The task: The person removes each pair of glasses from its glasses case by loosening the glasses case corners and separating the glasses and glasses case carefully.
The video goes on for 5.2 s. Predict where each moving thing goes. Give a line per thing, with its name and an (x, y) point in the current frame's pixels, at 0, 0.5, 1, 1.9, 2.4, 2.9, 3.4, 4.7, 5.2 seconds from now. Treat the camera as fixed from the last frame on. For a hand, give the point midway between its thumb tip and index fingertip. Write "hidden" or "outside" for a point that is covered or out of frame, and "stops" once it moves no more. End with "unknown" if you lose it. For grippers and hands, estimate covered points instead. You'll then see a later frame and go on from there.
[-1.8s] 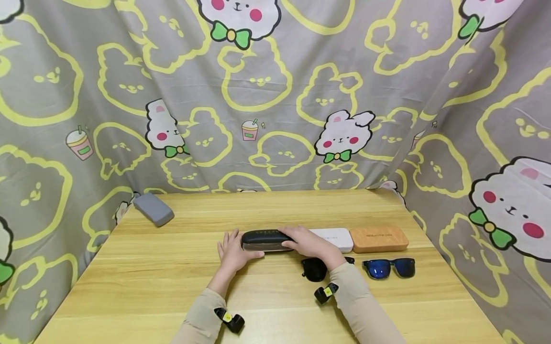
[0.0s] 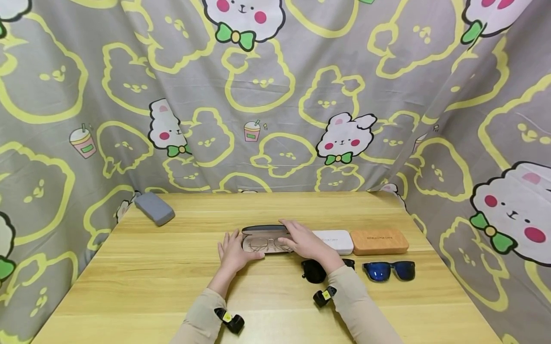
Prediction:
right hand: (279, 231) (278, 231) (283, 228) (285, 243) (285, 244) (286, 249) (285, 249) (286, 240) (288, 236)

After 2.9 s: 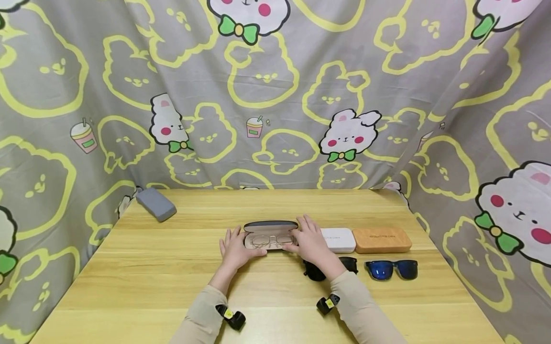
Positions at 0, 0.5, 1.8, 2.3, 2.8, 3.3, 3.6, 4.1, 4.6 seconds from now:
thin metal-framed clear glasses: (273, 241) (273, 241) (274, 237) (276, 234) (279, 233) (281, 237) (280, 240) (278, 249) (276, 257)
right hand: (288, 247) (287, 247) (289, 238) (291, 234) (295, 232) (297, 235) (297, 239) (293, 247) (291, 255)

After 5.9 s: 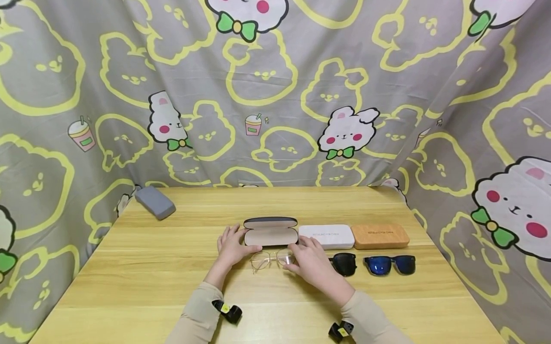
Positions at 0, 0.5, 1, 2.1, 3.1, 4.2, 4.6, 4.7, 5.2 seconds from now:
right hand: (286, 261) (287, 262) (287, 265) (286, 260) (277, 231) (281, 214) (281, 214) (281, 214) (277, 221)

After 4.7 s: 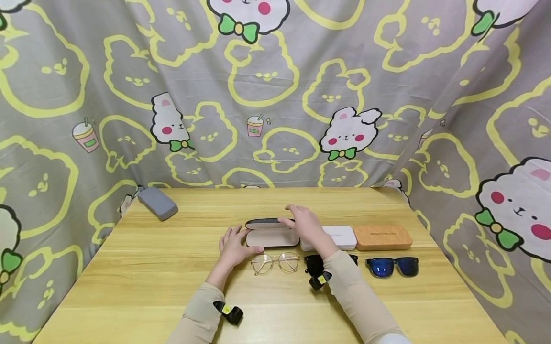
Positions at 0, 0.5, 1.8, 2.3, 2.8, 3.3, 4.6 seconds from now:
right hand: (282, 215) (279, 221) (275, 236) (275, 237) (275, 238) (276, 238) (264, 215)

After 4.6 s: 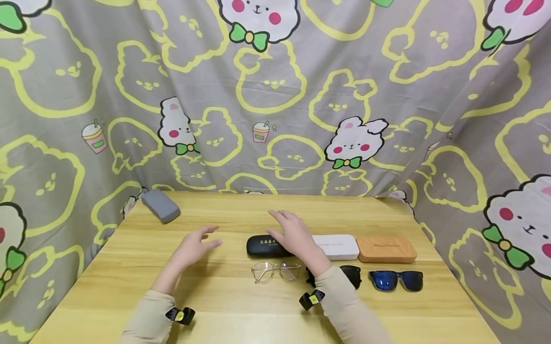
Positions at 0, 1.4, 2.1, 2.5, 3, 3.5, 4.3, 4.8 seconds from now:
blue-gray glasses case: (161, 205) (161, 205) (161, 204) (162, 204) (163, 206) (169, 209) (171, 212) (173, 214)
left hand: (219, 234) (148, 201) (149, 201) (149, 202) (153, 202) (157, 204) (157, 203) (158, 211)
right hand: (268, 222) (192, 221) (188, 222) (185, 224) (183, 225) (181, 225) (184, 227) (185, 228)

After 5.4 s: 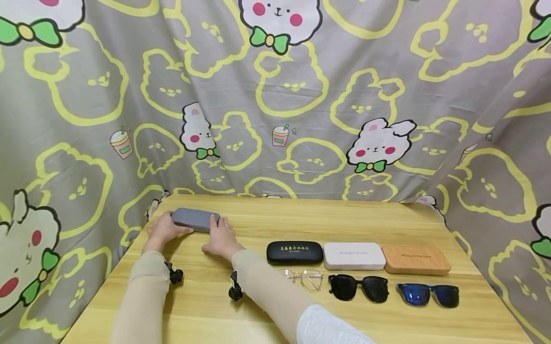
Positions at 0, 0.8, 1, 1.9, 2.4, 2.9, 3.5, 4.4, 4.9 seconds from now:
blue-gray glasses case: (195, 220) (196, 208) (195, 207) (195, 207) (201, 214) (208, 223) (214, 231) (227, 244) (233, 248)
left hand: (180, 221) (183, 207) (183, 206) (179, 209) (185, 217) (190, 226) (197, 235) (211, 247) (214, 254)
right hand: (205, 232) (209, 217) (209, 216) (209, 218) (216, 226) (222, 235) (228, 246) (239, 255) (243, 259)

